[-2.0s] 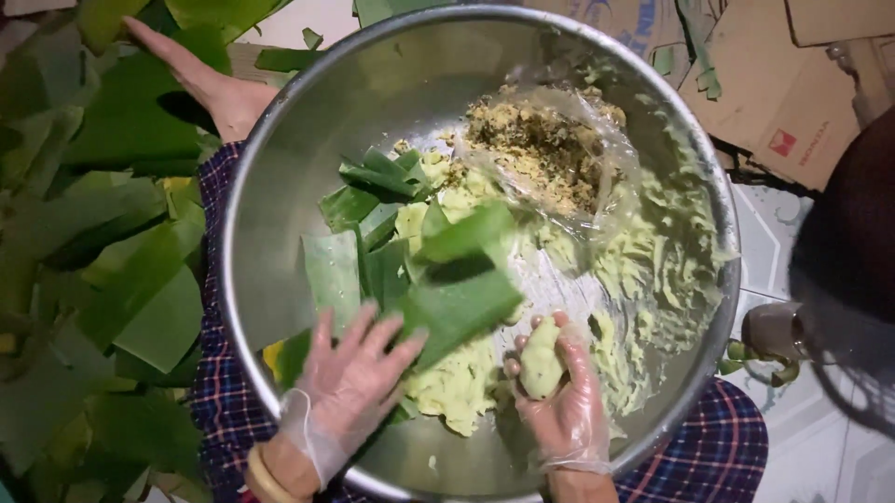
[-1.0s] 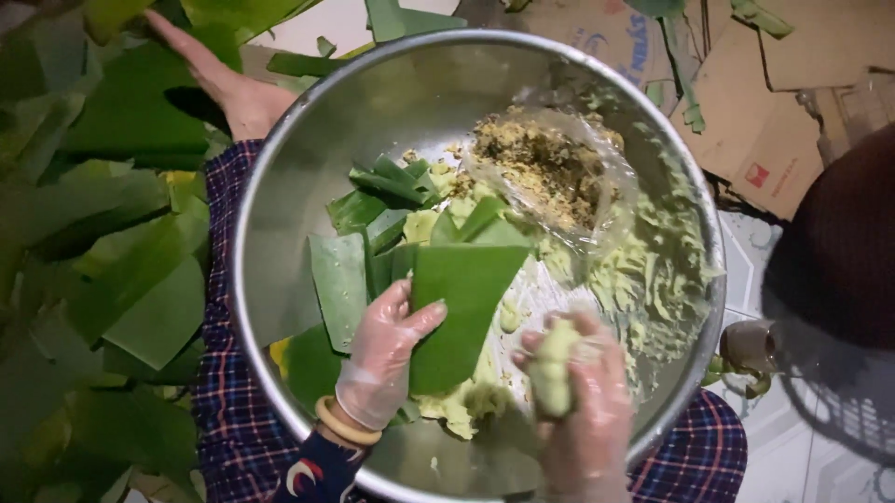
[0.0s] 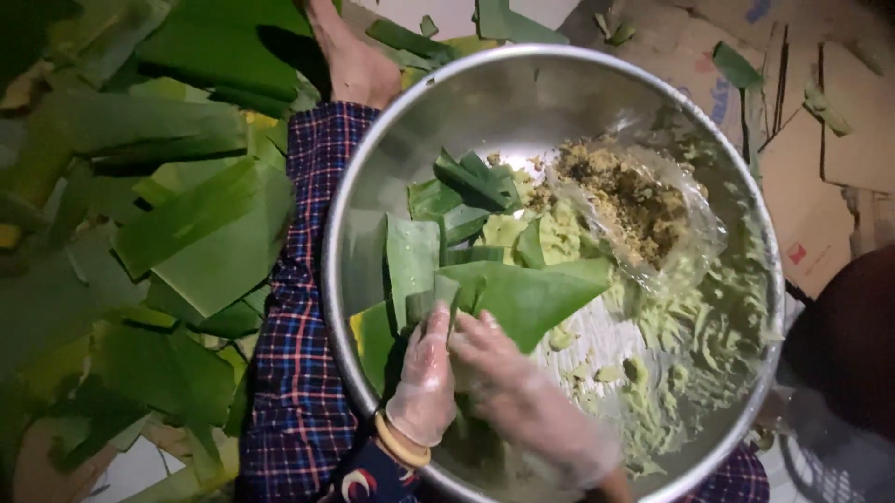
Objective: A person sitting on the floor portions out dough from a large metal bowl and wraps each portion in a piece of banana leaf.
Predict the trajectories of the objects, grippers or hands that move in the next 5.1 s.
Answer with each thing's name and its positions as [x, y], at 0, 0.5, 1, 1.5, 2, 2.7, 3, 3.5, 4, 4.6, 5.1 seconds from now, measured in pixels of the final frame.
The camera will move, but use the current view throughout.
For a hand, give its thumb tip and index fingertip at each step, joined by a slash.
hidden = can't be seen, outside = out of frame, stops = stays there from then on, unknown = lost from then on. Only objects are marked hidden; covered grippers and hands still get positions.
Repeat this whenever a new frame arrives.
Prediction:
pale green dough portion: [511, 371] [451, 358] [447, 343] [448, 369] hidden hidden hidden hidden hidden hidden hidden
broad banana leaf piece: [496, 305] [489, 359] [443, 313] [449, 352] [459, 346] [435, 348] [439, 307] hidden hidden hidden hidden
curled bright green banana leaf piece: [576, 274] [576, 274] [576, 274] [576, 274] [576, 274] [576, 274] [576, 274] [576, 274] [605, 300] [473, 333] [584, 337]
left hand: [437, 334]/[445, 303] [438, 319]/[509, 323] [437, 316]/[444, 300] [430, 341]/[447, 317] [434, 366]/[447, 326] [436, 385]/[467, 345] [435, 305]/[456, 335] [353, 36]/[343, 14] [593, 315]/[574, 304] [434, 326]/[421, 266] [573, 336]/[580, 292]
right hand: [478, 378]/[456, 321] [503, 322]/[508, 318] [465, 385]/[482, 324] [452, 398]/[439, 369] [457, 389]/[451, 349] [473, 382]/[457, 357] [486, 365]/[489, 332] [611, 343]/[609, 302] [637, 326]/[646, 303] [578, 312]/[578, 327] [519, 446]/[524, 456]

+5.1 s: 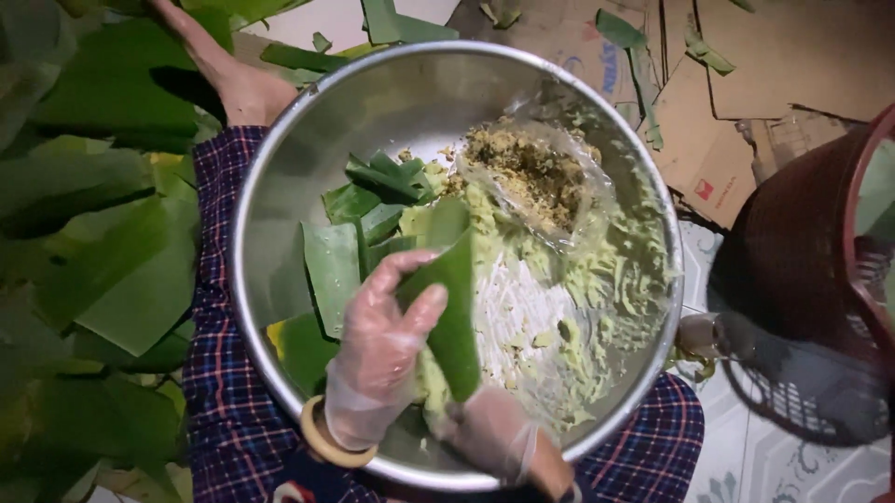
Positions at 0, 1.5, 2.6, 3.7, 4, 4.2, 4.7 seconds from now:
curled bright green banana leaf piece: [447, 300] [441, 270] stops
pale green dough portion: hidden [398, 370] [356, 338] [394, 378] [386, 354] [378, 355] [369, 357]
dark green banana leaf piece: [389, 179] [389, 179] [392, 179] [452, 337] [411, 318] [412, 310] [405, 317]
left hand: [442, 302]/[440, 261] [380, 344]/[406, 323] [337, 328]/[357, 309] [417, 362]/[416, 323] [398, 331]/[388, 302] [390, 331]/[381, 302] [380, 336]/[391, 312]
right hand: [451, 422]/[459, 431] [430, 392]/[403, 344] [435, 196]/[429, 197] [475, 326]/[475, 311] [433, 368]/[458, 292] [437, 356]/[440, 309] [478, 355]/[473, 341]

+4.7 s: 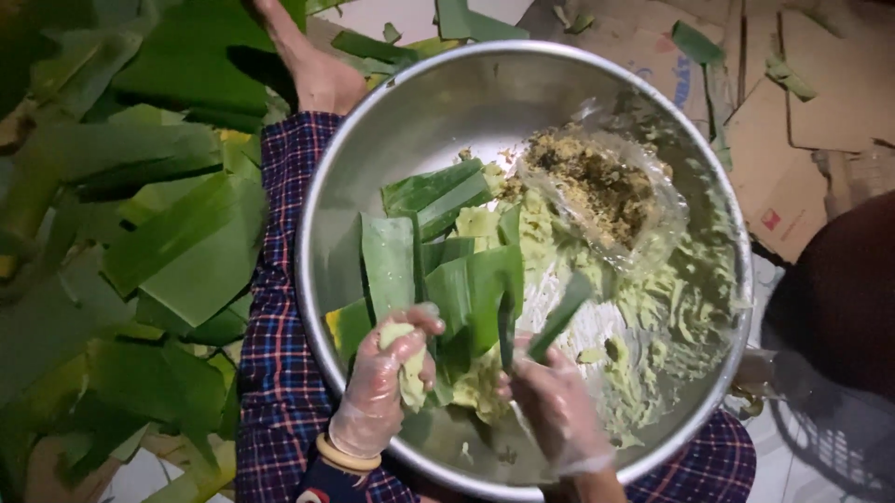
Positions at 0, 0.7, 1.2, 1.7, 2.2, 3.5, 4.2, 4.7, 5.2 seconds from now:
pale green dough portion: [406, 362] [435, 381] [429, 379] [428, 369] [428, 356] [442, 356] [436, 391] [446, 363] [457, 357]
dark green banana leaf piece: [454, 328] [470, 329] [476, 345] [481, 336] [493, 327] [493, 327] [493, 327] [493, 327] hidden
narrow banana leaf strip: [559, 317] [521, 328] [514, 329] [531, 329] [520, 341] stops
left hand: [418, 342]/[430, 319] [457, 368]/[460, 340] [452, 366]/[454, 352] [451, 361]/[445, 330] [443, 363]/[430, 333] [418, 327]/[460, 312] [459, 388]/[452, 375] [459, 367]/[468, 328] [426, 326]/[469, 308]
right hand: [511, 369]/[506, 354] [478, 376]/[483, 364] [482, 377]/[479, 369] [491, 367]/[492, 369] [504, 359]/[525, 314] [444, 359]/[439, 341] [603, 230]/[581, 218] [601, 264]/[597, 240] [502, 370]/[486, 343]

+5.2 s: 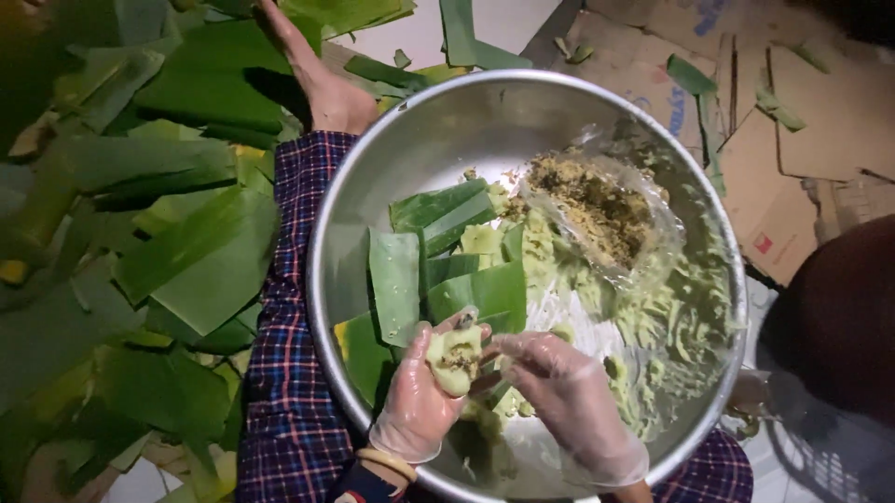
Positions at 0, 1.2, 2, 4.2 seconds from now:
curled bright green banana leaf piece: [480, 296] [480, 296] [496, 287] [469, 322]
pale green dough portion: [454, 358] [425, 366] [458, 319] [432, 346]
left hand: [425, 326]/[468, 309] [393, 342]/[431, 295] [437, 312]/[448, 311] [412, 349]/[421, 318]
right hand: [500, 371]/[484, 344] [420, 377]/[407, 334] [470, 347]/[469, 299] [454, 380]/[438, 337]

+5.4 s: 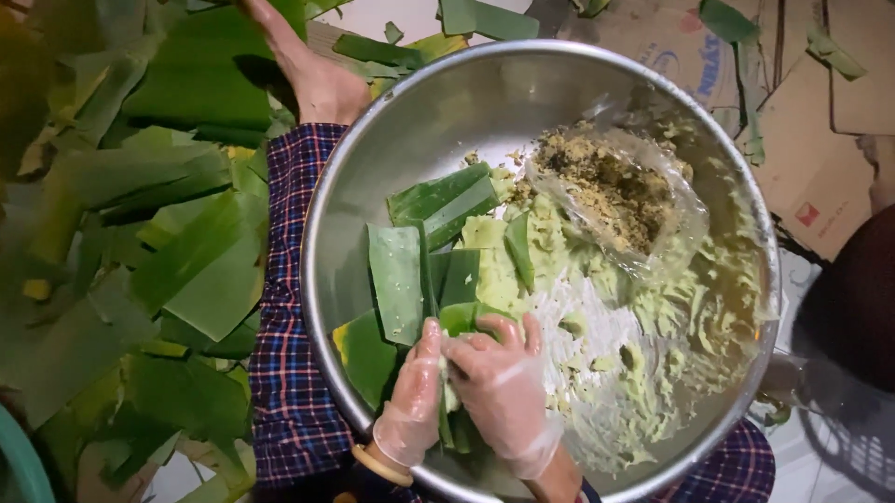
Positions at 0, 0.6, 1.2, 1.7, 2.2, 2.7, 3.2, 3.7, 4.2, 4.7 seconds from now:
curled bright green banana leaf piece: [468, 324] [476, 326] [418, 324] [450, 325] [458, 318] [428, 310] [425, 335] [411, 334] [415, 354] [399, 347]
pale green dough portion: [446, 372] [415, 359] [389, 348] [454, 372] [467, 359] hidden hidden hidden hidden hidden
left hand: [432, 358]/[442, 330] [433, 334]/[442, 315] [363, 305]/[392, 322] [447, 328]/[453, 319] [446, 366]/[448, 316] [422, 348]/[436, 335] [418, 348]/[464, 329] [426, 344]/[473, 335] [427, 343]/[469, 346] [386, 326]/[424, 348]
right hand: [451, 369]/[445, 355] [452, 406]/[447, 351] [550, 432]/[532, 436] [454, 383]/[459, 374] [460, 389]/[442, 347] [450, 374]/[435, 373] [446, 376]/[431, 377] [436, 382]/[425, 379] [435, 356]/[415, 372] [409, 370]/[408, 346]

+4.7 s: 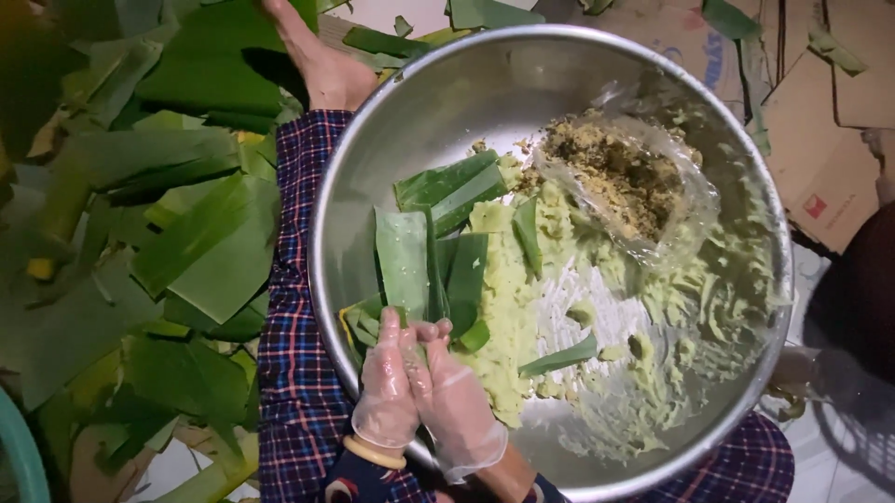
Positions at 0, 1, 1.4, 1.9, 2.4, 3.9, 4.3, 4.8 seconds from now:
left hand: [385, 314]/[424, 336] [378, 308]/[417, 326] [374, 307]/[429, 323] [381, 310]/[420, 321] [386, 311]/[418, 321] [422, 382]/[398, 309] [415, 359]/[407, 325] [426, 378]/[400, 311]
right hand: [408, 357]/[408, 335] [408, 366]/[412, 361] [404, 363]/[401, 334] [406, 367]/[400, 334] [410, 370]/[404, 331] [412, 379]/[395, 331] stops

